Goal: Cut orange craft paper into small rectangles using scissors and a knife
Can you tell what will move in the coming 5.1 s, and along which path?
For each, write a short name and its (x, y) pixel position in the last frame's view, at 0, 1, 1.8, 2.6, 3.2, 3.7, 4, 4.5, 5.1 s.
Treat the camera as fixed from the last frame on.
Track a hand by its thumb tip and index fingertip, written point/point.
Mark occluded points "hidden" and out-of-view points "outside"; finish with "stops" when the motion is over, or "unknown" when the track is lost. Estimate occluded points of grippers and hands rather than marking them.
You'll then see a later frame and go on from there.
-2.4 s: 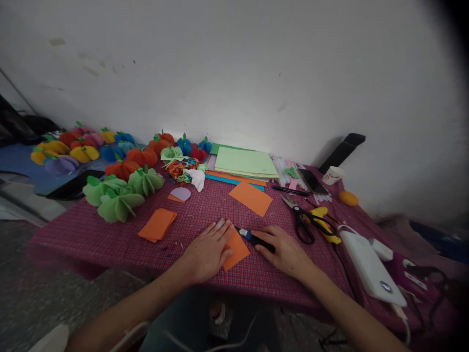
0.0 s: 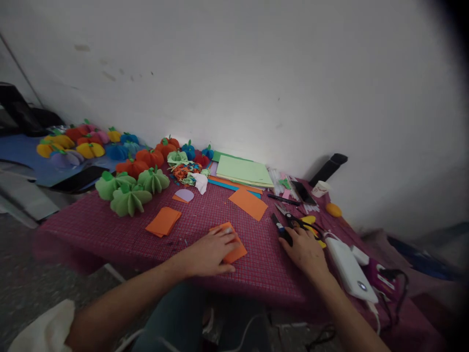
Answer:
black and blue utility knife: (282, 231) hidden (294, 230) stops
small orange paper rectangle: (232, 242) (230, 245) (234, 223) (231, 191) (243, 202) (245, 204) (246, 206) (247, 206) (242, 209)
left hand: (236, 273)/(243, 244) (228, 254)/(240, 238) (228, 224)/(227, 224) (231, 191)/(232, 190) (240, 200)/(242, 203) (241, 202)/(244, 203) (238, 201)/(243, 199) (235, 203)/(240, 203) (240, 200)/(239, 197)

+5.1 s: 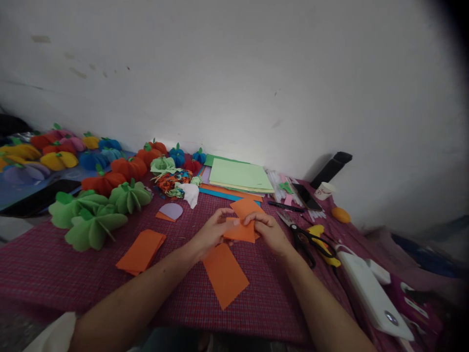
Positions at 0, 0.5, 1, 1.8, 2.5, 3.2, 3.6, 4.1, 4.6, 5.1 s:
small orange paper rectangle: (240, 231) (237, 222) (233, 219) (235, 216) (236, 218) (232, 226) (231, 231) (227, 243) (225, 248) (227, 248)
left hand: (237, 221)/(235, 215) (239, 223)/(230, 207) (235, 219)/(226, 203) (234, 217)/(236, 221) (238, 224)/(238, 223) (234, 219)/(237, 219) (234, 222)/(235, 224) (238, 236)/(233, 241) (238, 239)/(233, 244) (240, 233)/(235, 239)
right hand: (253, 226)/(244, 224) (253, 216)/(246, 218) (244, 224)/(242, 233) (245, 222)/(246, 232) (242, 225)/(241, 233) (237, 231)/(238, 240) (237, 236)/(238, 243) (235, 248)/(235, 252) (235, 254)/(237, 256) (235, 254)/(238, 257)

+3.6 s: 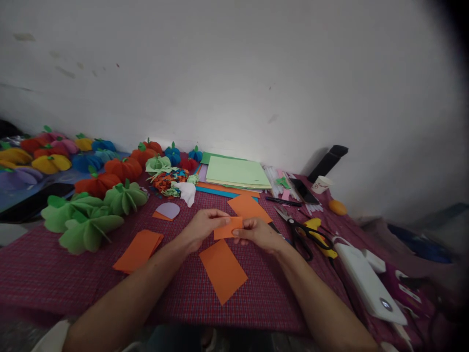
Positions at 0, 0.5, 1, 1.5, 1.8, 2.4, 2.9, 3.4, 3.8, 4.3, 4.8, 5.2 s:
small orange paper rectangle: (228, 228) (224, 239) (223, 245) (225, 245) (228, 234) (230, 229) (233, 222) (234, 217) (233, 218) (231, 220) (233, 226) (233, 227)
left hand: (231, 219)/(232, 221) (235, 233)/(231, 238) (235, 235)/(230, 240) (237, 230)/(232, 236) (237, 227)/(235, 225) (230, 220)/(225, 223) (225, 207)/(220, 204) (233, 221)/(227, 232) (233, 222)/(228, 231) (233, 213)/(235, 214) (234, 218)/(235, 218) (236, 219)/(236, 219)
right hand: (234, 232)/(235, 239) (233, 244)/(233, 248) (232, 250)/(235, 252) (233, 250)/(236, 253) (234, 242)/(237, 246) (238, 235)/(237, 240) (242, 230)/(241, 235) (245, 219)/(241, 231) (244, 223)/(242, 231) (239, 228)/(236, 234) (240, 220)/(238, 224) (243, 218)/(243, 224)

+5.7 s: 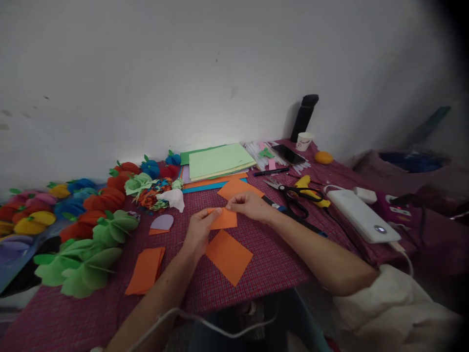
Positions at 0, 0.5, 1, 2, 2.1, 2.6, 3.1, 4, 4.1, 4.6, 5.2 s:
small orange paper rectangle: (224, 218) (225, 220) (228, 219) (218, 220) (216, 217) (217, 216) (224, 221) (225, 223) (225, 224) (226, 227) (228, 229)
left hand: (223, 210)/(224, 209) (223, 209)/(226, 212) (211, 203)/(215, 204) (217, 209)/(218, 213) (214, 208)/(215, 211) (216, 207)/(217, 211) (219, 213)/(223, 217) (218, 214)/(223, 216) (219, 215)/(223, 217) (221, 217)/(225, 220) (222, 218)/(226, 222)

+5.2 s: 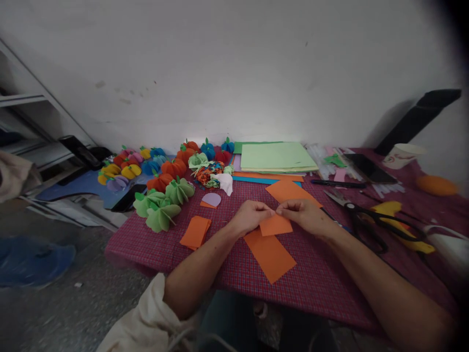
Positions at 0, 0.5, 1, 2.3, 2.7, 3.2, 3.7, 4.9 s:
small orange paper rectangle: (276, 225) (291, 211) (278, 225) (274, 219) (277, 229) (297, 210) (280, 228) (283, 217)
left hand: (273, 213)/(275, 218) (264, 204)/(264, 209) (276, 214)/(275, 220) (273, 209)/(272, 215) (277, 215)/(272, 224) (268, 205)/(267, 214) (280, 214)/(273, 223) (274, 205)/(274, 211)
right hand: (278, 211)/(277, 216) (293, 201)/(294, 206) (279, 211)/(278, 216) (285, 202)/(283, 208) (278, 211)/(279, 217) (297, 197)/(304, 205) (281, 210)/(283, 217) (289, 202)/(290, 208)

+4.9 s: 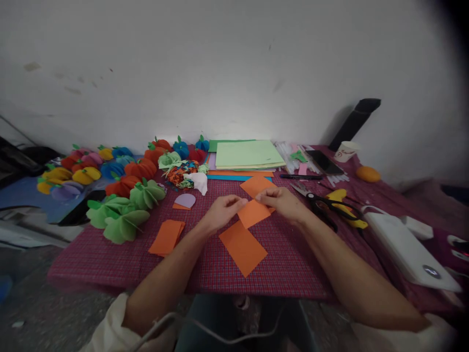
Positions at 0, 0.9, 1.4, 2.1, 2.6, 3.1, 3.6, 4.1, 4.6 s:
small orange paper rectangle: (254, 212) (252, 213) (262, 203) (248, 209) (247, 220) (247, 219) (257, 209) (250, 218) (245, 208)
right hand: (258, 197)/(259, 203) (261, 194)/(262, 201) (262, 198)/(278, 201) (258, 201)/(256, 204) (256, 206)/(253, 209) (252, 204)/(249, 206) (264, 195)/(265, 201) (257, 202)/(256, 207) (252, 205)/(258, 211)

